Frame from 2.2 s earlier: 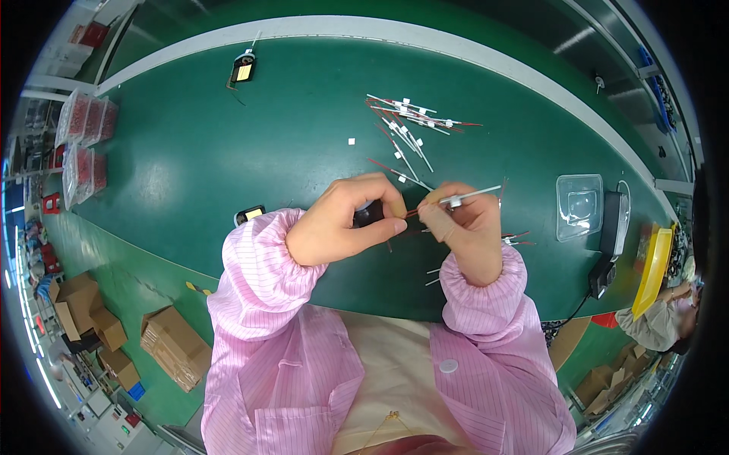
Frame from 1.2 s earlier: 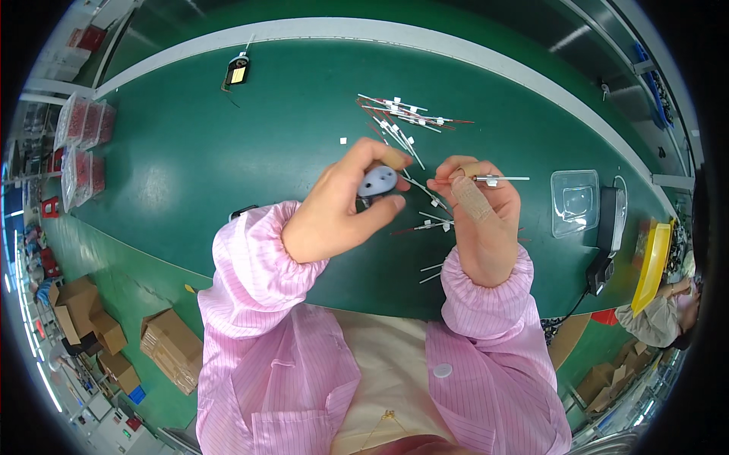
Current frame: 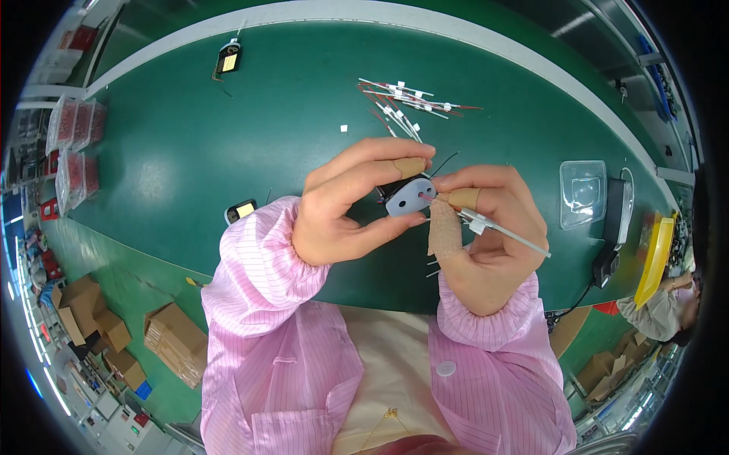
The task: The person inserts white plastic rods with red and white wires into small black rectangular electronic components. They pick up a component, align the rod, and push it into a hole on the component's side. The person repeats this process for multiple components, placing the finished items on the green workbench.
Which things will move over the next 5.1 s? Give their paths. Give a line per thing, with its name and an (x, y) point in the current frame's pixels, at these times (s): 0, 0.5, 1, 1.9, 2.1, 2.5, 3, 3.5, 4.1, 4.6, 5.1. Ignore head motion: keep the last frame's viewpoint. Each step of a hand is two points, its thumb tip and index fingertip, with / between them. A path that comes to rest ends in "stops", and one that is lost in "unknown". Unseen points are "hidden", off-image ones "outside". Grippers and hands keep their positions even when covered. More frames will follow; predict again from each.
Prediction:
black component with gray cap: (407, 193) (411, 199) (406, 189) (393, 189) (390, 193) (393, 193) (218, 102) (228, 33) outside stops
black component with gray cap: (241, 210) (241, 210) (241, 210) (241, 210) (241, 210) (241, 210) (241, 210) (241, 210) (241, 210) (265, 162) (370, 194)
white rod with red wires: (480, 222) (477, 227) (462, 211) (431, 199) (428, 201) (430, 190) (309, 68) (233, 13) outside stops
white rod with red wires: (399, 167) (399, 167) (399, 167) (399, 167) (399, 167) (399, 167) (399, 167) (399, 167) (399, 167) (437, 172) (426, 223)
left hand: (403, 213)/(421, 166) (413, 220)/(421, 174) (411, 206)/(426, 153) (404, 219)/(413, 179) (403, 217)/(409, 180) (409, 211)/(415, 173) (207, 74)/(211, 93) (260, 39)/(231, 24) (225, 213)/(204, 194) (263, 148)/(255, 137) (370, 199)/(385, 214)
right hand: (436, 205)/(447, 200) (437, 209)/(449, 202) (425, 203)/(442, 182) (436, 195)/(433, 194) (431, 202)/(430, 202) (431, 196)/(431, 193) (454, 198)/(457, 174) (453, 208)/(456, 187) (418, 179)/(419, 171) (453, 184)/(458, 182) (449, 220)/(458, 210)

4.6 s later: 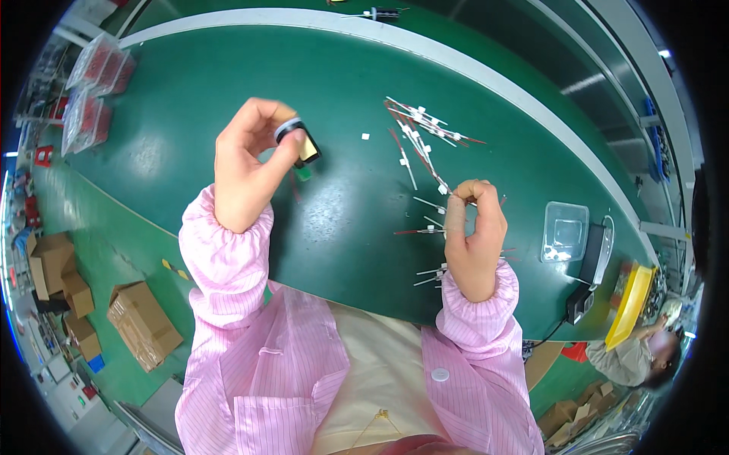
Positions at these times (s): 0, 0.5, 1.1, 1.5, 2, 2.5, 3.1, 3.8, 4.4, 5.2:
black component with gray cap: (300, 143) (388, 190) (393, 188) (399, 196) (395, 184) (402, 181) (408, 209) stops
white rod with red wires: (442, 187) (430, 224) (429, 221) (442, 224) (464, 221) (493, 216) (486, 232) (479, 240) (476, 239) (476, 233)
left hand: (297, 133)/(293, 121) (386, 195)/(397, 210) (408, 220)/(397, 223) (410, 224)/(409, 230) (406, 223)/(413, 223) (403, 207)/(428, 160) (406, 224)/(420, 183) (408, 226)/(422, 191) stops
right hand: (453, 201)/(459, 198) (448, 227)/(458, 217) (434, 234)/(447, 217) (440, 233)/(448, 217) (417, 234)/(426, 217) (450, 217)/(459, 211) (440, 223)/(452, 217) (443, 229)/(449, 224) (444, 225)/(447, 221) (440, 221)/(446, 218)

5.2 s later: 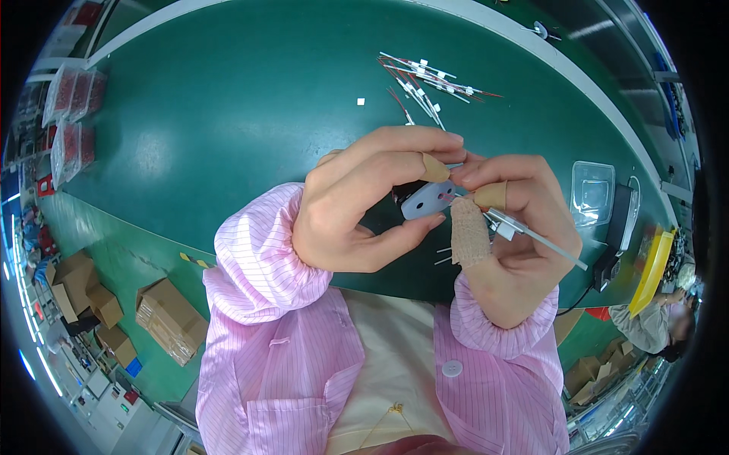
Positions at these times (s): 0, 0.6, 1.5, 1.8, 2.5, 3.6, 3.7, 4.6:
black component with gray cap: (424, 198) (431, 194) (407, 174) (406, 182) (304, 15) hidden hidden hidden
black component with gray cap: hidden hidden hidden hidden hidden (282, 173) (292, 163) (413, 174)
white rod with red wires: (508, 225) (490, 221) (449, 173) (440, 185) (328, 2) hidden hidden hidden
white rod with red wires: (458, 182) (458, 182) (458, 182) (458, 182) (458, 182) (509, 156) (516, 158) (465, 185)
left hand: (422, 206)/(439, 167) (430, 203)/(450, 157) (419, 213)/(422, 152) (409, 196)/(427, 166) (322, 10)/(312, 3) (283, 184)/(284, 149) (302, 177)/(304, 133) (435, 196)/(436, 194)
right hand: (461, 207)/(469, 203) (453, 200)/(468, 189) (456, 180)/(457, 173) (446, 194)/(451, 188) (475, 179)/(489, 145) (487, 163)/(485, 133) (506, 157)/(490, 140) (465, 187)/(464, 180)

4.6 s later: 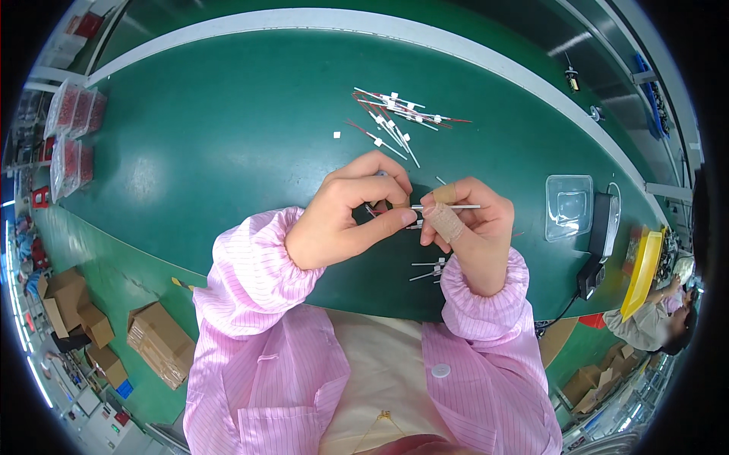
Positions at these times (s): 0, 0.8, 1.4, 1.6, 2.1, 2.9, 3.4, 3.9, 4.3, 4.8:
black component with gray cap: (382, 199) (366, 181) (372, 189) (383, 191) (392, 202) stops
white rod with red wires: (431, 207) (457, 209) (472, 204) (479, 203) (461, 228) (445, 229) (436, 227) stops
left hand: (403, 219)/(403, 216) (392, 215)/(403, 211) (383, 200)/(399, 181) (385, 208)/(410, 180) (395, 216)/(403, 178) (390, 211)/(405, 178) stops
right hand: (428, 208)/(427, 202) (419, 211)/(418, 205) (432, 200)/(437, 191) (438, 202)/(444, 192) (420, 217)/(430, 209) (415, 211)/(424, 211) (414, 209)/(423, 209) stops

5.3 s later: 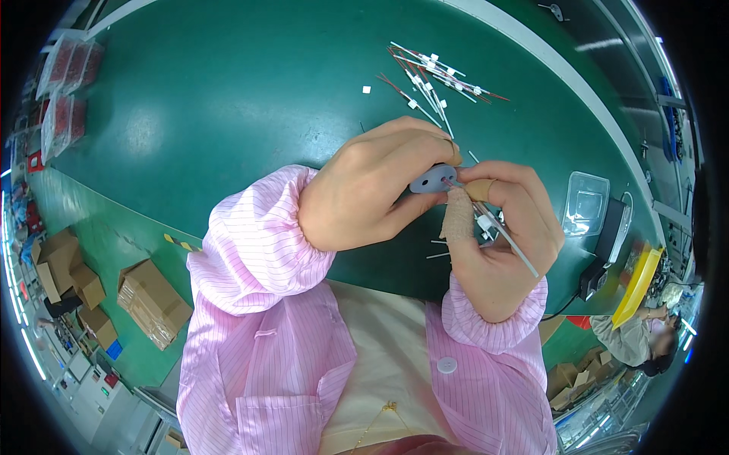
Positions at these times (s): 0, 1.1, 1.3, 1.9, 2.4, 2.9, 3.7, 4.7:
black component with gray cap: (433, 179) (434, 177) (434, 177) (410, 180) (412, 182) (442, 174) (448, 201) (451, 196)
white rod with red wires: (486, 218) (490, 212) (488, 212) (506, 204) (516, 198) (540, 201) (532, 248) (497, 232)
left hand: (424, 190)/(451, 159) (427, 189)/(453, 155) (429, 187)/(452, 153) (431, 201)/(434, 193) (434, 193)/(442, 188) (428, 189)/(457, 107) (427, 205)/(460, 121) (424, 203)/(477, 130)
right hand: (456, 196)/(469, 189) (459, 190)/(473, 188) (457, 190)/(469, 186) (455, 200)/(465, 193) (459, 189)/(470, 181) (482, 186)/(496, 174) (481, 216)/(490, 213) (466, 203)/(480, 195)

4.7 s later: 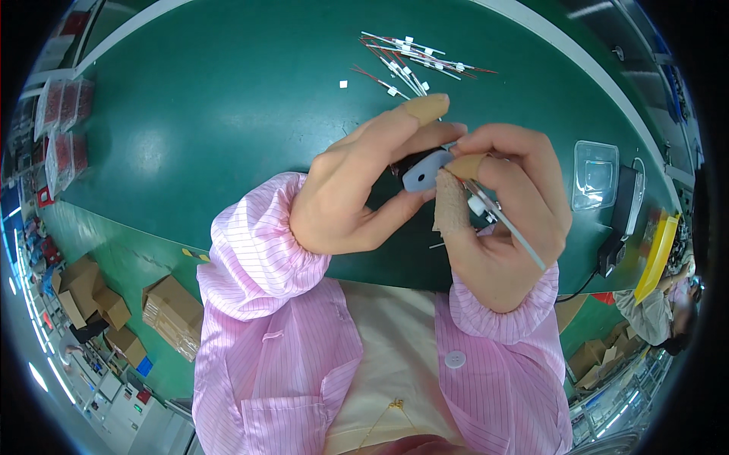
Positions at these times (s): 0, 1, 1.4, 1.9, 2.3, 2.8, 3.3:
black component with gray cap: (423, 168) (403, 165) (397, 163) (398, 157) outside outside outside
white rod with red wires: (481, 201) (445, 177) (429, 168) (429, 170) outside outside outside
left hand: (408, 183)/(432, 96) (408, 197)/(428, 152) (396, 176)/(408, 154) (382, 176)/(394, 146) outside (414, 100)/(431, 42) (263, 96)/(252, 56)
right hand: (448, 176)/(457, 166) (452, 188)/(450, 184) (428, 191)/(435, 193) (415, 184)/(423, 173) (489, 217)/(507, 202) (466, 223)/(494, 209) (397, 450)/(352, 444)

